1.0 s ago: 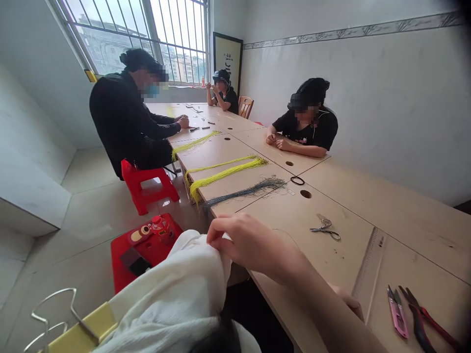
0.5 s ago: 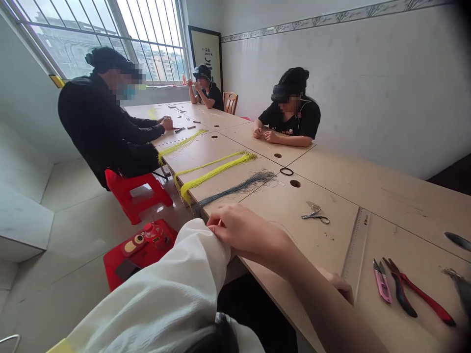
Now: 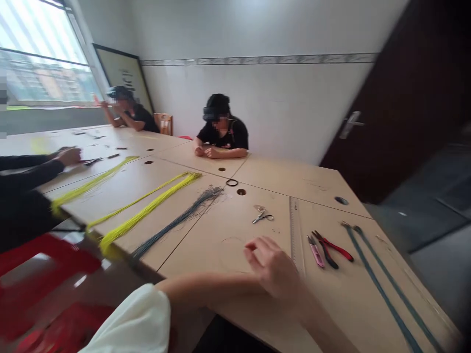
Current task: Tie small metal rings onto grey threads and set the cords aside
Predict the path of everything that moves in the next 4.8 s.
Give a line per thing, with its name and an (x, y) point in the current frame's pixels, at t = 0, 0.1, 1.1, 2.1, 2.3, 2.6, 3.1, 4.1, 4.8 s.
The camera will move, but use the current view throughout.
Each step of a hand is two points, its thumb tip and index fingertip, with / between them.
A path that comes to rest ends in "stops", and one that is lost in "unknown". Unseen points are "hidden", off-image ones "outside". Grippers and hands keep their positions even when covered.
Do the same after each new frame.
clear plastic ruler: (297, 238) (297, 238) (288, 296) (384, 267) (351, 277) (328, 280) (322, 278) (317, 275) (316, 274)
grey thread with small metal ring: hidden (222, 240) (221, 236) (223, 239) (226, 238) (230, 238) (235, 239) stops
right hand: (250, 251)/(248, 253) (286, 246)/(281, 247) outside (311, 251)/(317, 250) (314, 264)/(312, 261) (302, 271)/(306, 262) (304, 271)/(305, 265) (308, 270)/(310, 268) (307, 269)/(309, 266)

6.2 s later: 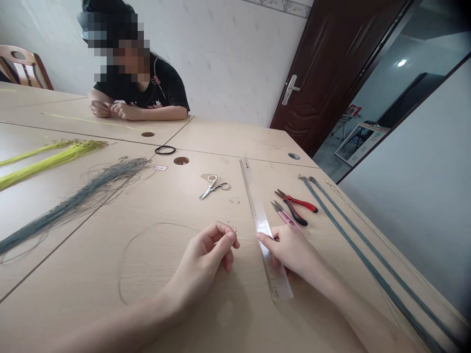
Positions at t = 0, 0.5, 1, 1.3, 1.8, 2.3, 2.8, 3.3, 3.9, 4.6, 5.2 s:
grey thread with small metal ring: (127, 244) (129, 250) (136, 249) (140, 248) (147, 247) (149, 246) stops
left hand: (237, 230)/(235, 246) (242, 257)/(241, 267) (244, 259)/(247, 265) (244, 260)/(245, 268) (253, 262)/(249, 278) (252, 275)/(251, 285) (256, 280)/(253, 289) (254, 281)/(252, 294) (253, 281)/(254, 293) (255, 279)/(254, 287) (255, 282)/(252, 291)
right hand: (258, 231)/(279, 253) (260, 235)/(266, 273) (249, 257)/(257, 276) (257, 258)/(259, 268) (258, 269)/(261, 274) (259, 258)/(264, 281) (258, 269)/(268, 287) (266, 262)/(268, 300) (261, 268)/(267, 293) (258, 276)/(270, 294) (258, 279)/(271, 293)

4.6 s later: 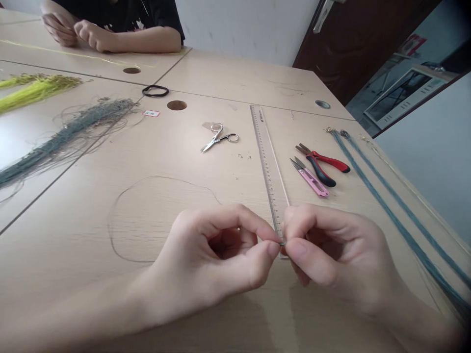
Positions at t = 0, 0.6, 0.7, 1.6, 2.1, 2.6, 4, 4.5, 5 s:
left hand: (274, 247)/(273, 257) (274, 250)/(269, 260) (273, 249)/(269, 259) (274, 245)/(268, 255) (274, 252)/(268, 264) (275, 248)/(270, 260) (275, 251)/(268, 265) stops
right hand: (279, 243)/(296, 266) (279, 247)/(297, 265) (280, 245)/(297, 264) (285, 242)/(291, 250) (284, 235)/(296, 266) (286, 240)/(285, 234) (284, 239)/(286, 247) (280, 239)/(284, 247) (283, 241)/(291, 256)

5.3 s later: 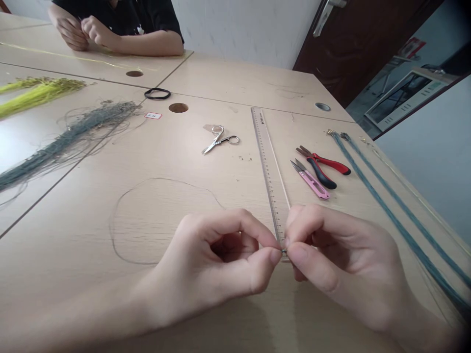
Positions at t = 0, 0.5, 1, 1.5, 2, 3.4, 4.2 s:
grey thread with small metal ring: (119, 200) (119, 200) (119, 200) (119, 200) (120, 201) (119, 201) (107, 198)
left hand: (274, 255)/(269, 265) (271, 256)/(268, 267) (275, 254)/(269, 267) (275, 257)/(266, 271) (273, 249)/(265, 261) (274, 247)/(273, 261) (267, 238)/(260, 250)
right hand: (285, 247)/(295, 265) (284, 234)/(289, 272) (282, 239)/(291, 277) (282, 246)/(288, 283) (289, 238)/(279, 237) (284, 246)/(287, 253) (277, 221)/(273, 235)

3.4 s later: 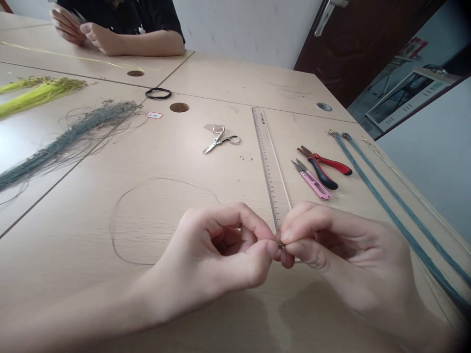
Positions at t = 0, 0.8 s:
grey thread with small metal ring: (120, 200) (107, 197)
left hand: (275, 247)/(274, 261) (268, 238)/(261, 251)
right hand: (286, 246)/(288, 253) (278, 221)/(274, 235)

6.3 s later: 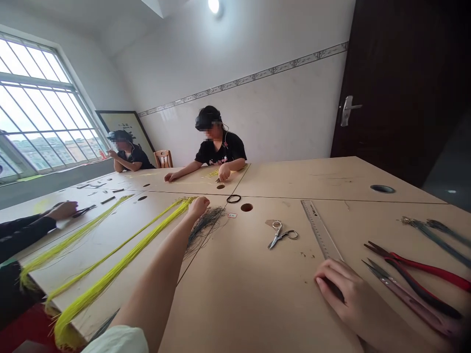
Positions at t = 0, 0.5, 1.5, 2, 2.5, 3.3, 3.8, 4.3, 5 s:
grey thread with small metal ring: hidden hidden hidden (205, 202) (175, 217) (191, 165) (257, 256) (254, 265) (270, 299)
left hand: (211, 204)/(208, 203) (222, 203)/(219, 201) (210, 205)/(207, 204) (215, 187)/(205, 197) (181, 159)/(181, 161) outside (344, 284)/(342, 290) (326, 273)/(325, 280) outside
right hand: (319, 279)/(320, 289) (319, 278)/(318, 289) (320, 278)/(319, 289) (319, 277)/(316, 281) (321, 279)/(319, 289) (321, 279)/(321, 289) (325, 270)/(324, 275) (336, 284)/(329, 281) (371, 248)/(369, 253)

